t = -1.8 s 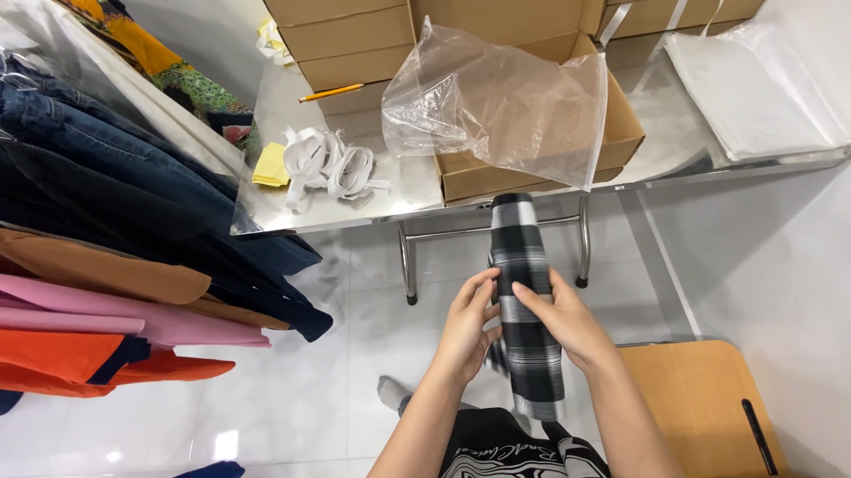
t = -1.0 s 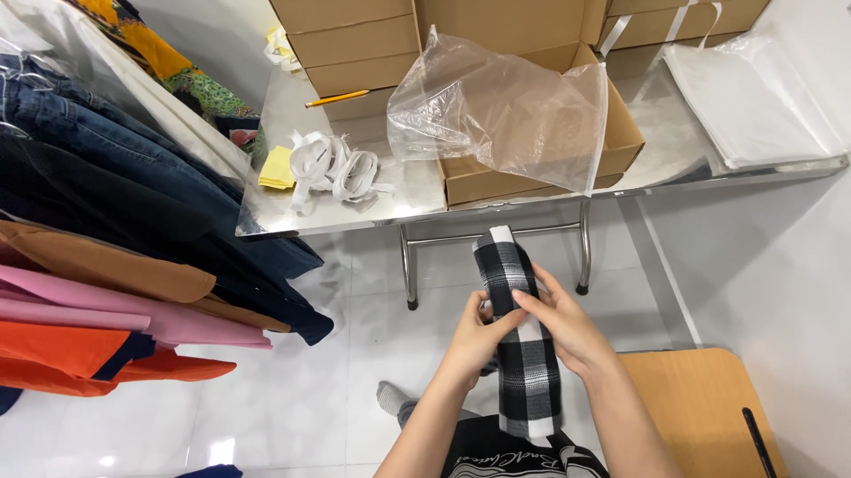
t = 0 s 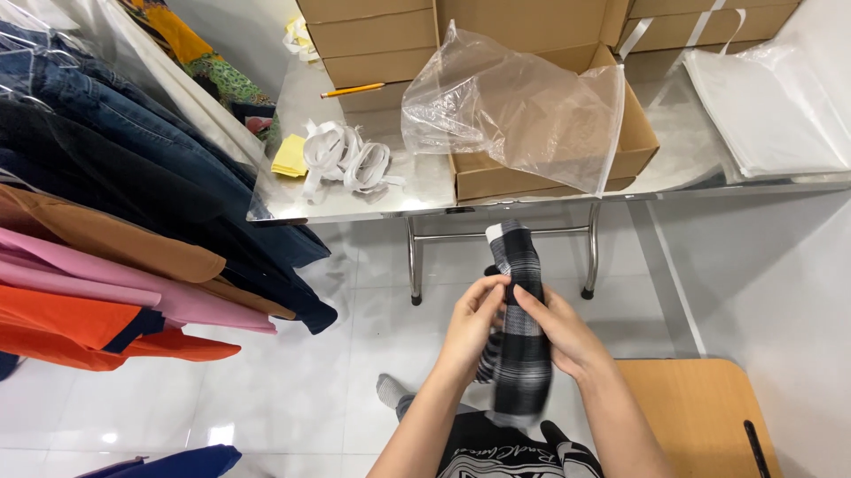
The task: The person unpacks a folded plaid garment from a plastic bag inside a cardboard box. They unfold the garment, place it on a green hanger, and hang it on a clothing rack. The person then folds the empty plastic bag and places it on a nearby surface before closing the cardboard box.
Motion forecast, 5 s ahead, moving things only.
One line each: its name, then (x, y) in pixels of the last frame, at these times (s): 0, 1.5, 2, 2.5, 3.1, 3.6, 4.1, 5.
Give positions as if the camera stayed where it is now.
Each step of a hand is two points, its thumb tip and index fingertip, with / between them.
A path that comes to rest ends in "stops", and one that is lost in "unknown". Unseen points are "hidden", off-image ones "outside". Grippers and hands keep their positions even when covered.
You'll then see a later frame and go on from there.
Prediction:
black and white plaid garment: (519, 325) (224, 403) (128, 416) (90, 435) (92, 413) outside outside (193, 381)
green plastic hanger: hidden outside outside outside outside outside outside (131, 270)
left hand: (499, 289)/(509, 281) (191, 395)/(157, 354) (125, 441)/(106, 423) (68, 434)/(43, 441) (128, 439)/(52, 420) outside outside (149, 326)/(159, 335)
right hand: (515, 288)/(507, 286) (184, 333)/(176, 359) (93, 350)/(85, 384) (36, 404)/(37, 424) (67, 381)/(46, 393) outside outside (259, 312)/(243, 295)

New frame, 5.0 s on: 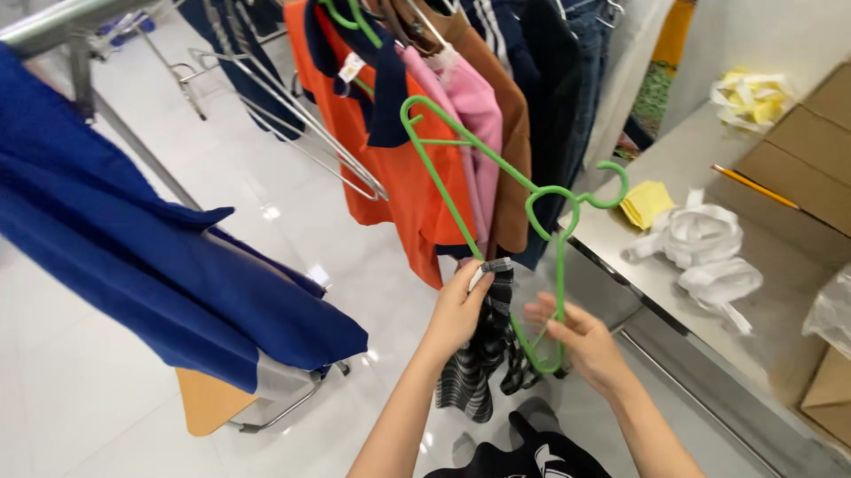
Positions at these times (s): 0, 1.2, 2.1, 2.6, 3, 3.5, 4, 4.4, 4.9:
black and white plaid garment: (481, 345) (466, 336) (476, 340) (478, 341) (457, 333) (490, 333) (529, 338) (532, 339) (501, 325)
green plastic hanger: (512, 219) (613, 213) (644, 244) (568, 270) (512, 272) (550, 279) (500, 293) (507, 293) (488, 258)
left hand: (490, 274)/(487, 286) (470, 281)/(465, 270) (500, 294)/(502, 277) (491, 288)/(490, 267) (448, 269)/(446, 253) (386, 279)/(391, 271) (411, 291)/(414, 279) (460, 313)/(448, 282) (421, 251)/(426, 245)
right hand: (546, 327)/(537, 295) (656, 255)/(647, 263) (650, 264)/(642, 279) (603, 266)/(603, 288) (557, 277)/(551, 296) (586, 252)/(597, 271) (504, 271)/(504, 269) (513, 273)/(509, 267) (587, 328)/(585, 338)

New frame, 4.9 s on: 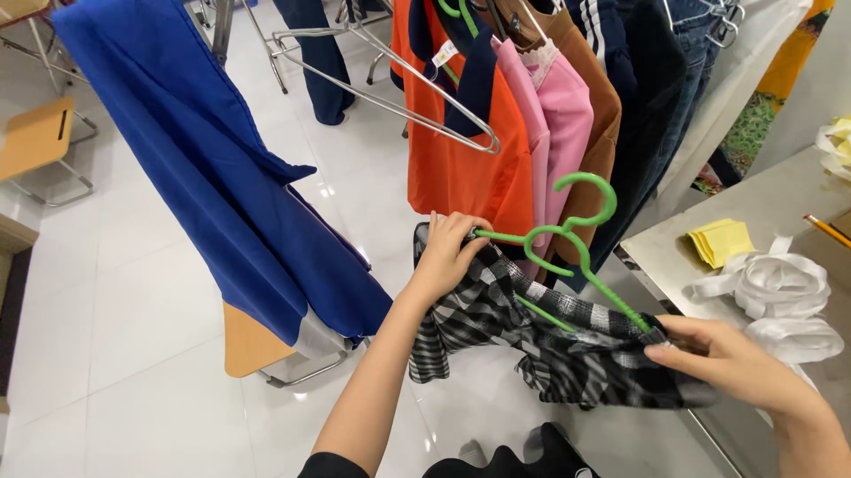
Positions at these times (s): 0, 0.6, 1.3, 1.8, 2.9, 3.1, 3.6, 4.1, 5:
black and white plaid garment: (545, 332) (547, 298) (438, 158) (678, 395) stops
green plastic hanger: (556, 255) (517, 170) (424, 17) (426, 16) hidden hidden hidden hidden hidden
left hand: (485, 238)/(491, 233) (446, 200)/(470, 178) (445, 221)/(465, 195) (483, 251)/(501, 227) outside outside outside outside outside
right hand: (645, 348)/(640, 359) (580, 249)/(578, 254) (458, 96)/(458, 81) (516, 219)/(503, 206) outside outside outside outside outside

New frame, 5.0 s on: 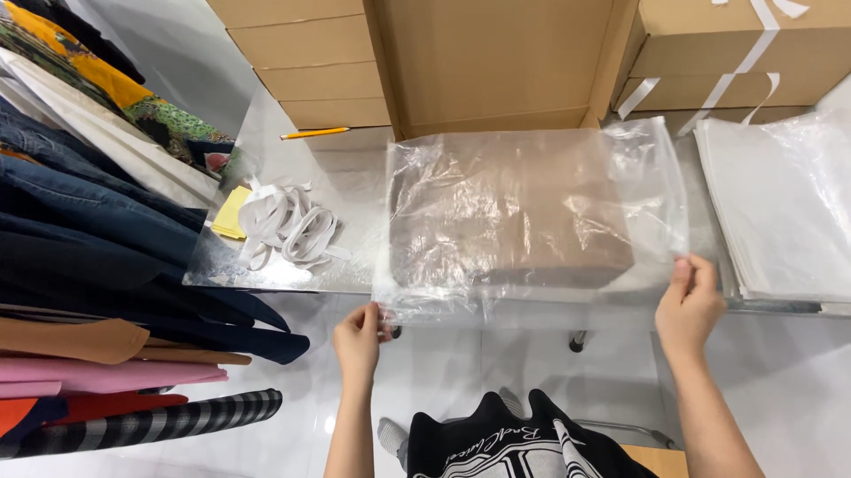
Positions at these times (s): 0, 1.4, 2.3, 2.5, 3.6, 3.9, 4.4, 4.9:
clear plastic zip bag: (532, 219) (530, 242) (524, 257) (524, 267) (518, 283) (518, 293) (530, 307) (507, 323)
left hand: (373, 306)/(389, 317) (388, 326)/(391, 331) (397, 332)/(405, 335) (388, 312)/(389, 296) (350, 298)/(369, 293) (336, 307)/(355, 303) (358, 294)/(344, 285) (473, 249)/(470, 247)
right hand: (684, 262)/(684, 258) (674, 273)/(674, 279) (669, 253)/(671, 239) (657, 235)/(656, 228) (651, 199)/(644, 206) (648, 201)/(636, 207) (537, 232)/(534, 225) (482, 247)/(474, 244)

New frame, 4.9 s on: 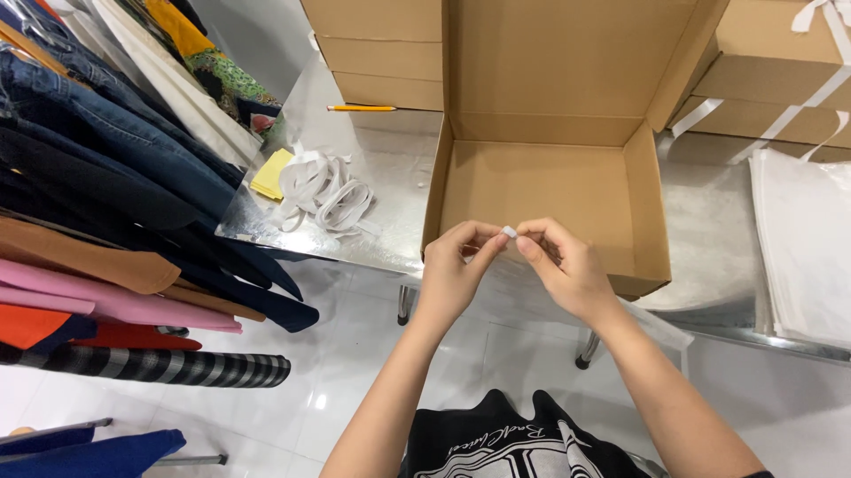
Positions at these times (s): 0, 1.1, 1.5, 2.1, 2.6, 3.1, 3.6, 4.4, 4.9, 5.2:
clear plastic zip bag: (532, 319) (487, 271) (458, 212) (506, 243) (502, 237) (496, 239) (505, 219) (469, 207) (471, 218) (464, 218)
left hand: (512, 239)/(509, 237) (488, 189)/(482, 197) (363, 119)/(367, 128) (403, 187)/(394, 188) (408, 244)/(410, 249) (404, 252)/(406, 253) (386, 183)/(383, 186) (390, 175)/(386, 172) (385, 212)/(376, 207) (389, 216)/(387, 223)
right hand: (521, 239)/(512, 235) (493, 189)/(486, 204) (553, 190)/(551, 196) (592, 162)/(589, 171) (639, 197)/(639, 195) (586, 292)/(590, 289) (651, 202)/(647, 201) (557, 177)/(571, 162) (558, 204)/(575, 204) (551, 221)/(558, 224)

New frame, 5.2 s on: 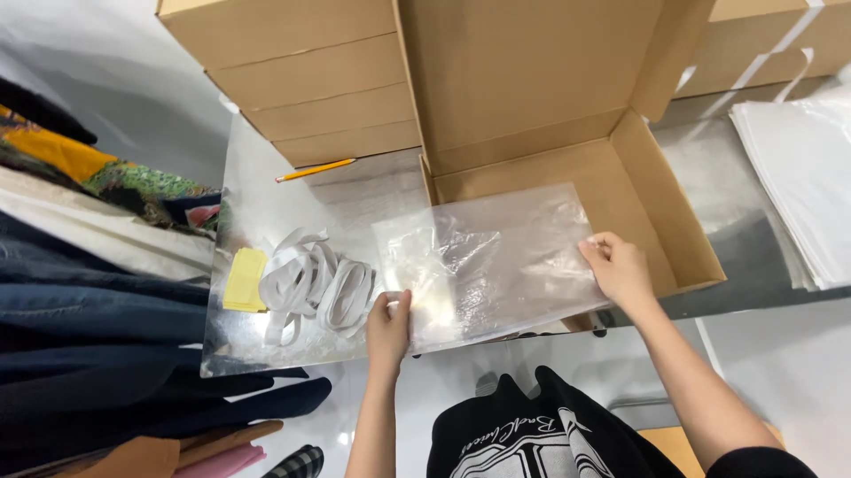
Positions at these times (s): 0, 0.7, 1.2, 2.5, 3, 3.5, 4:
clear plastic zip bag: (487, 268) (836, 200) outside outside (850, 186) (846, 184) (844, 182)
left hand: (405, 293)/(402, 298) (700, 194)/(689, 177) (774, 182)/(740, 180) outside (831, 142)/(849, 122) (826, 143)/(841, 127) (835, 144)/(840, 126)
right hand: (580, 245)/(585, 243) outside outside (838, 163)/outside (828, 136)/outside (812, 155)/outside (805, 193)/outside

